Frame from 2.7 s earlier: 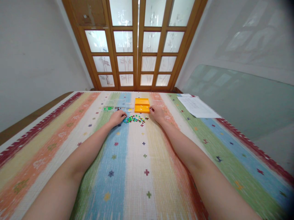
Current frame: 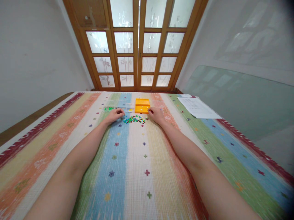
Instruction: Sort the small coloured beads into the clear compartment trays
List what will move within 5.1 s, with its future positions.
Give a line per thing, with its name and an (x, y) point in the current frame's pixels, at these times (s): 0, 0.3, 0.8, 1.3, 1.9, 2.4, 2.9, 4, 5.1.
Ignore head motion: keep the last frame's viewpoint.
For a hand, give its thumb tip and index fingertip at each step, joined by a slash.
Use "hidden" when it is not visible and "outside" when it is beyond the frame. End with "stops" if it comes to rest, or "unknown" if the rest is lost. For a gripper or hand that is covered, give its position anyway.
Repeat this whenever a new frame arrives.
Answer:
small green bead: (123, 113) (120, 110) (109, 105) hidden hidden hidden hidden hidden hidden
left hand: (124, 115)/(124, 115) (120, 111)/(120, 111) (108, 107)/(109, 105) (106, 108)/(106, 104) (109, 108)/(111, 106) (116, 111)/(120, 110) (118, 112)/(121, 111) (119, 112)/(122, 112) (123, 114)/(125, 114)
right hand: (150, 111)/(148, 112) (150, 111)/(148, 112) (149, 111)/(147, 112) (149, 112)/(148, 112) (138, 115)/(137, 115) (124, 129)/(121, 125) (125, 129)/(122, 126) (133, 117)/(130, 117) (137, 114)/(134, 113)

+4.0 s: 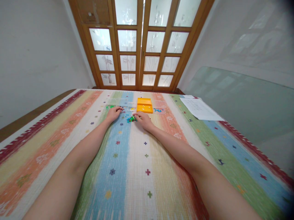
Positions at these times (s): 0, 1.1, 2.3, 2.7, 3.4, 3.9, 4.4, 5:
small blue bead: (133, 115) (138, 111) (159, 108) hidden hidden hidden hidden hidden
small green bead: hidden hidden hidden (129, 119) (120, 107) (111, 105) hidden hidden
left hand: (120, 111)/(124, 110) (125, 113)/(127, 113) (128, 118)/(130, 119) (129, 120)/(129, 120) (120, 108)/(120, 107) (109, 106)/(111, 105) (112, 107)/(114, 105) (117, 108)/(119, 107)
right hand: (135, 116)/(132, 116) (139, 113)/(136, 112) (161, 107)/(159, 107) (159, 107)/(157, 109) (156, 108)/(154, 109) (151, 110)/(150, 111) (141, 113)/(139, 114) (126, 117)/(127, 119)

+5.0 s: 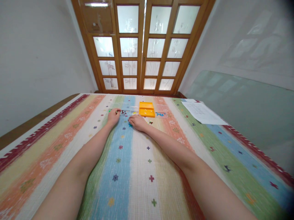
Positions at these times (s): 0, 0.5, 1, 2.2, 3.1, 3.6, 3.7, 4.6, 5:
small blue bead: (129, 121) (135, 113) hidden hidden hidden hidden hidden hidden hidden
small green bead: hidden hidden hidden (133, 121) (126, 113) (121, 110) (120, 110) hidden hidden
left hand: (119, 112)/(122, 112) (123, 114)/(126, 114) (133, 121)/(135, 121) (132, 123)/(135, 123) (124, 114)/(127, 115) (120, 110)/(122, 110) (120, 110)/(121, 109) (122, 113)/(124, 111) (123, 113)/(126, 112)
right hand: (129, 122)/(129, 123) (135, 114)/(134, 115) (161, 110)/(158, 112) (151, 114)/(151, 117) (150, 115)/(150, 118) (150, 115)/(150, 118) (150, 115)/(150, 118) (132, 124)/(130, 123) (133, 122)/(131, 121)

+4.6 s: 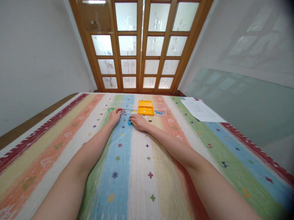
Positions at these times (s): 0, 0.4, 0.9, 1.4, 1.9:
small blue bead: hidden (131, 119) (157, 106) hidden hidden
left hand: (121, 111)/(123, 110) (122, 112)/(125, 111) (130, 117)/(132, 118) (132, 120)/(134, 120) (136, 122)/(139, 120)
right hand: (131, 122)/(129, 122) (132, 120)/(130, 120) (158, 106)/(155, 106) (163, 106)/(160, 106) (147, 111)/(144, 110)

